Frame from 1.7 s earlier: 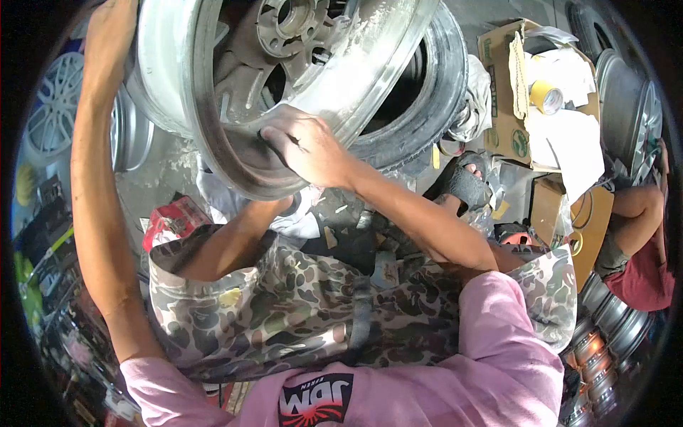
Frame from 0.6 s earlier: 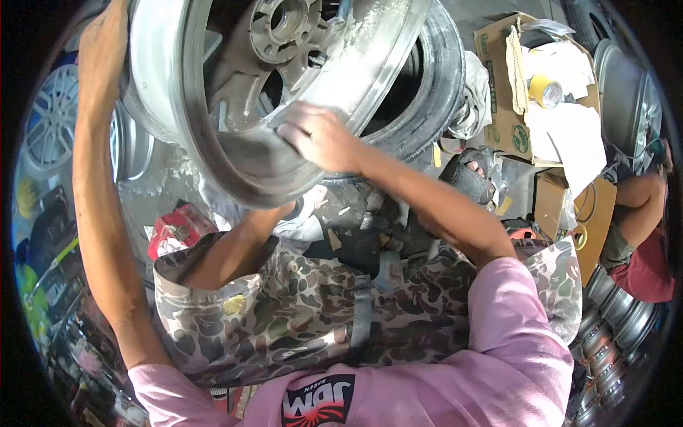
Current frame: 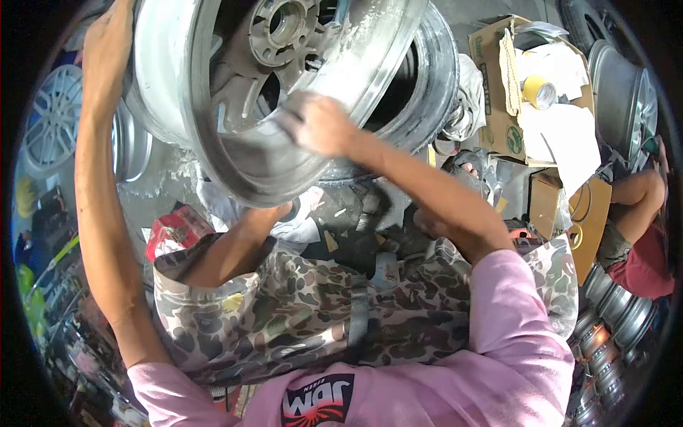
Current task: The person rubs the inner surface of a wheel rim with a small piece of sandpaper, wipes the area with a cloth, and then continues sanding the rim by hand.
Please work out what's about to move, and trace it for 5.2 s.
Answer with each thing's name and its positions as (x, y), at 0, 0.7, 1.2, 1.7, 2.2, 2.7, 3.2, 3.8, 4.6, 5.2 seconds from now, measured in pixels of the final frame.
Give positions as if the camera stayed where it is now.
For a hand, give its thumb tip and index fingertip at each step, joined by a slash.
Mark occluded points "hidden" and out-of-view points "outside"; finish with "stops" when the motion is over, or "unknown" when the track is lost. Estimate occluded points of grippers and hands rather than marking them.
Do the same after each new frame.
silver alloy wheel rim: (273, 70) (272, 72) (271, 70) (270, 69) (271, 71) (269, 70) (270, 66) (262, 59) stops
small gray sandpaper piece: (288, 109) (319, 77) (318, 78) (303, 100) (351, 52) (336, 63) (359, 43) (355, 64) (326, 91) (320, 90)
right hand: (280, 129)/(280, 119) (316, 96)/(315, 87) (316, 95)/(318, 90) (310, 111)/(309, 102) (334, 91)/(334, 80) (338, 82)/(332, 65) (360, 44)/(367, 41) (350, 77)/(346, 68) (328, 100)/(331, 100) (322, 101)/(326, 99)

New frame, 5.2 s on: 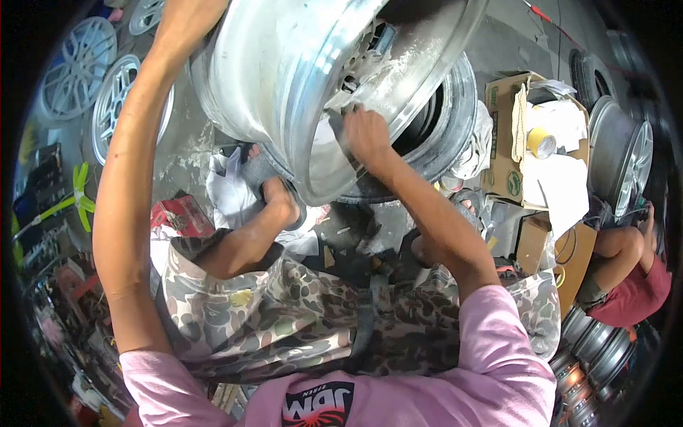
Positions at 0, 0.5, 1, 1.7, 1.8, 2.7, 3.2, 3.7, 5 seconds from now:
silver alloy wheel rim: (329, 73) (329, 71) (328, 72) (338, 70) (337, 67) (338, 64) (339, 63) (342, 57) (351, 39)
small gray sandpaper piece: (348, 111) (385, 113) (359, 113) (354, 104) (345, 116) (345, 116) (330, 136) (333, 133) (412, 106)
right hand: (349, 122)/(351, 120) (388, 124)/(382, 105) (357, 123)/(355, 108) (349, 118)/(352, 123) (347, 117)/(349, 126) (349, 125)/(351, 128) (344, 140)/(348, 143) (347, 138)/(353, 137) (427, 103)/(413, 95)

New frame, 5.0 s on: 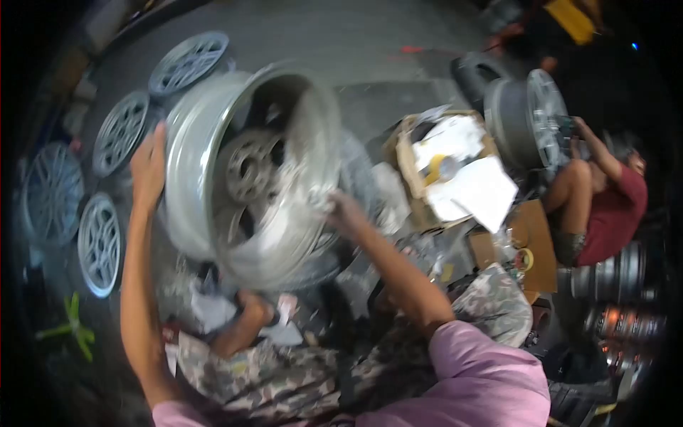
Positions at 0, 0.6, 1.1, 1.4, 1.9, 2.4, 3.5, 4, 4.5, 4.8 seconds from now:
silver alloy wheel rim: (254, 173) (246, 190) (249, 194) (248, 195) stops
small gray sandpaper piece: (319, 199) (274, 243) (289, 223) (290, 222) (290, 227) (286, 238) (281, 246) (297, 217) (285, 234) (291, 226)
left hand: (159, 127)/(163, 141) (158, 129)/(153, 132) (162, 129)/(164, 131) (157, 131)/(158, 132) (166, 128)/(167, 135) (167, 129)/(168, 140) (164, 129)/(167, 140) (167, 129)/(170, 141) (155, 130)/(164, 145) (162, 128)/(165, 144)
right hand: (328, 192)/(318, 190) (283, 253)/(270, 247) (294, 233)/(285, 226) (296, 230)/(286, 227) (296, 238)/(285, 235) (297, 245)/(285, 241) (292, 255)/(281, 250) (304, 228)/(291, 221) (290, 251)/(279, 244) (303, 232)/(287, 226)

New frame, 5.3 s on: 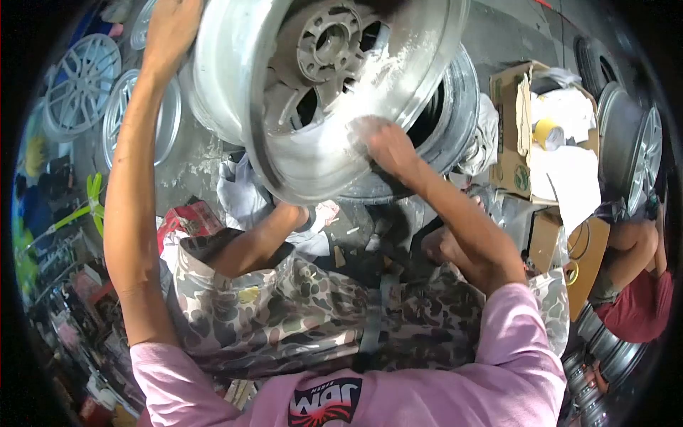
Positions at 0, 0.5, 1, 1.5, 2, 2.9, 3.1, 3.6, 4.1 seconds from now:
small gray sandpaper piece: (359, 128) (356, 129) (349, 121) (367, 104) (366, 130) (386, 110) (372, 107) (361, 119) (343, 126)
right hand: (364, 135)/(352, 121) (359, 138)/(351, 128) (364, 134)/(355, 122) (367, 120)/(364, 107) (366, 135)/(361, 127) (378, 121)/(378, 119) (369, 128)/(367, 107) (361, 138)/(359, 117) (336, 139)/(340, 125)

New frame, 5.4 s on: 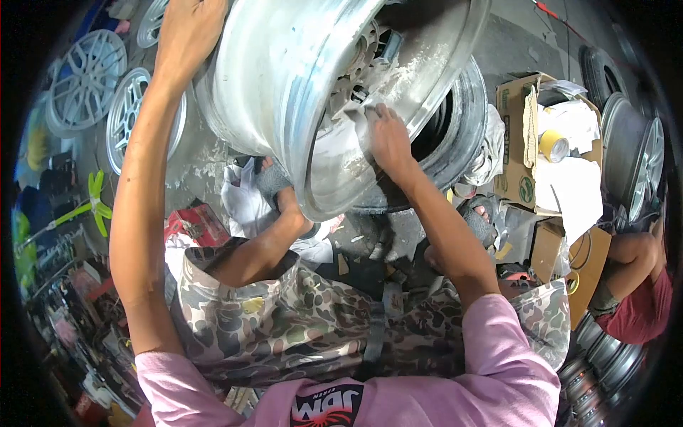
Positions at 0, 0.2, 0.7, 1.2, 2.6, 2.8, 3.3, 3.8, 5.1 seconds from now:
small gray sandpaper piece: (363, 115) (359, 126) (357, 127) (352, 125) (402, 123) (365, 123) (332, 144) (349, 122) (334, 133)
left hand: outside outside outside outside outside outside/(216, 5) outside outside/(218, 9) outside
right hand: (370, 125)/(370, 111) (369, 131)/(368, 122) (367, 129)/(368, 121) (364, 125)/(364, 116) (395, 123)/(401, 114) (361, 139)/(368, 124) (330, 158)/(341, 149) (352, 135)/(357, 122) (335, 143)/(338, 134)

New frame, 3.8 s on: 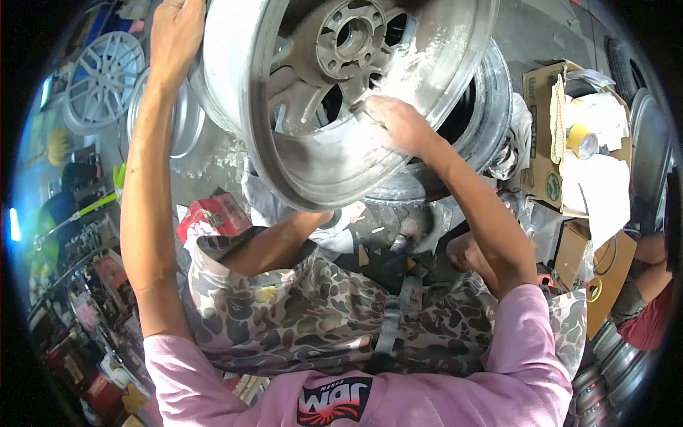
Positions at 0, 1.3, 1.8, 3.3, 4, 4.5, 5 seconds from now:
small gray sandpaper piece: (366, 111) (350, 123) (359, 116) (354, 120) (340, 128) (327, 131) (353, 116)
left hand: outside/(215, 9) outside outside outside outside/(225, 0) outside outside
right hand: (369, 125)/(374, 111) (352, 133)/(355, 124) (361, 126)/(362, 112) (356, 127)/(355, 119) (342, 139)/(338, 130) (329, 138)/(329, 130) (342, 125)/(353, 126)

